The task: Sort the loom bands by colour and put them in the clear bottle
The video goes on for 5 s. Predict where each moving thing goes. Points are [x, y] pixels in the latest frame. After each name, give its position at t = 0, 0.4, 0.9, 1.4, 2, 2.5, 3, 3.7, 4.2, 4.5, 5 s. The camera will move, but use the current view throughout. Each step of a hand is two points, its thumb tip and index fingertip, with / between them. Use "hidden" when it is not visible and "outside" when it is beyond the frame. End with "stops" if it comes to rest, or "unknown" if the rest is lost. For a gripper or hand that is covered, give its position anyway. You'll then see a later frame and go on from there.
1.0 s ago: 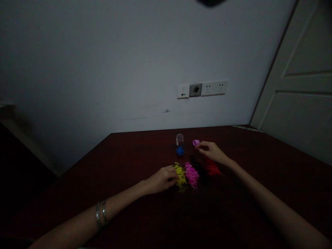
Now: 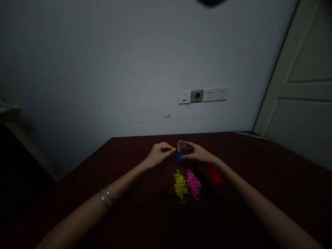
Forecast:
small bunch of yellow loom bands: [173, 150] [178, 138] [182, 139] [182, 141] [183, 141] [184, 142] [180, 157] stops
left hand: [174, 151]/[175, 151] [178, 140]/[178, 139] [182, 141]/[183, 140] [182, 142]/[183, 142] [182, 143]/[183, 142] [182, 143]/[183, 142] [181, 137]/[182, 138] [169, 133]/[172, 138] [180, 168]/[179, 169] [181, 183]/[182, 176] [181, 183]/[183, 179]
right hand: [184, 157]/[182, 142] [181, 156]/[179, 145] [182, 155]/[180, 147] [182, 155]/[180, 147] [182, 155]/[179, 147] [182, 155]/[180, 148] [181, 154]/[180, 148] [181, 155]/[179, 147] [181, 156]/[180, 148] [188, 151]/[185, 141] [195, 141]/[192, 136]

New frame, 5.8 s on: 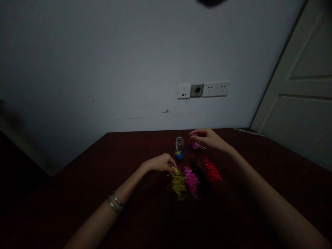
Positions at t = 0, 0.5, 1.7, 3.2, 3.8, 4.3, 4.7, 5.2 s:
small bunch of yellow loom bands: [175, 169] [170, 158] [172, 155] [180, 138] [179, 152] stops
left hand: [175, 173]/[177, 172] [172, 158]/[174, 158] [173, 158]/[174, 158] [171, 165]/[173, 164] [171, 173]/[172, 165] [176, 179]/[178, 172] [173, 175]/[176, 175] [170, 170]/[174, 170]
right hand: [193, 138]/[189, 136] [185, 146]/[181, 145] [175, 156]/[172, 156] [184, 137]/[180, 140] [185, 142]/[180, 143] [189, 144]/[185, 145] stops

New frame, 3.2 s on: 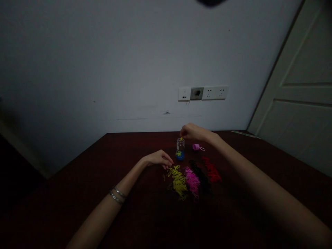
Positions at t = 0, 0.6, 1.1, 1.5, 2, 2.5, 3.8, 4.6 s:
small bunch of yellow loom bands: [181, 139] [180, 153] [180, 153] [180, 153] [180, 153] [180, 153] [180, 153] hidden
small bunch of yellow loom bands: hidden hidden hidden [175, 174] [174, 169] [168, 155] [176, 136] [180, 138]
left hand: [172, 165]/[174, 165] [172, 173]/[173, 166] [177, 179]/[179, 172] [174, 176]/[177, 176] [171, 170]/[175, 171] [168, 155]/[170, 155] [177, 136]/[176, 135] [181, 136]/[181, 135]
right hand: [185, 138]/[181, 141] [186, 143]/[181, 144] [190, 144]/[186, 145] [190, 144]/[186, 145] [189, 145]/[185, 146] [186, 150]/[182, 135] [185, 155]/[180, 140] [184, 154]/[179, 140]

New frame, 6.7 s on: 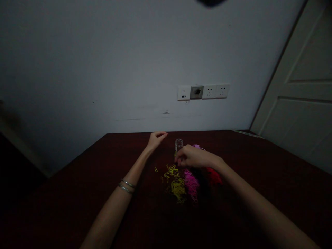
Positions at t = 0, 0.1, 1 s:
left hand: [167, 135]/[167, 135] [164, 137]/[164, 137] [158, 145]/[159, 146]
right hand: [183, 164]/[176, 164] [177, 168]/[170, 168] [174, 169]/[175, 173]

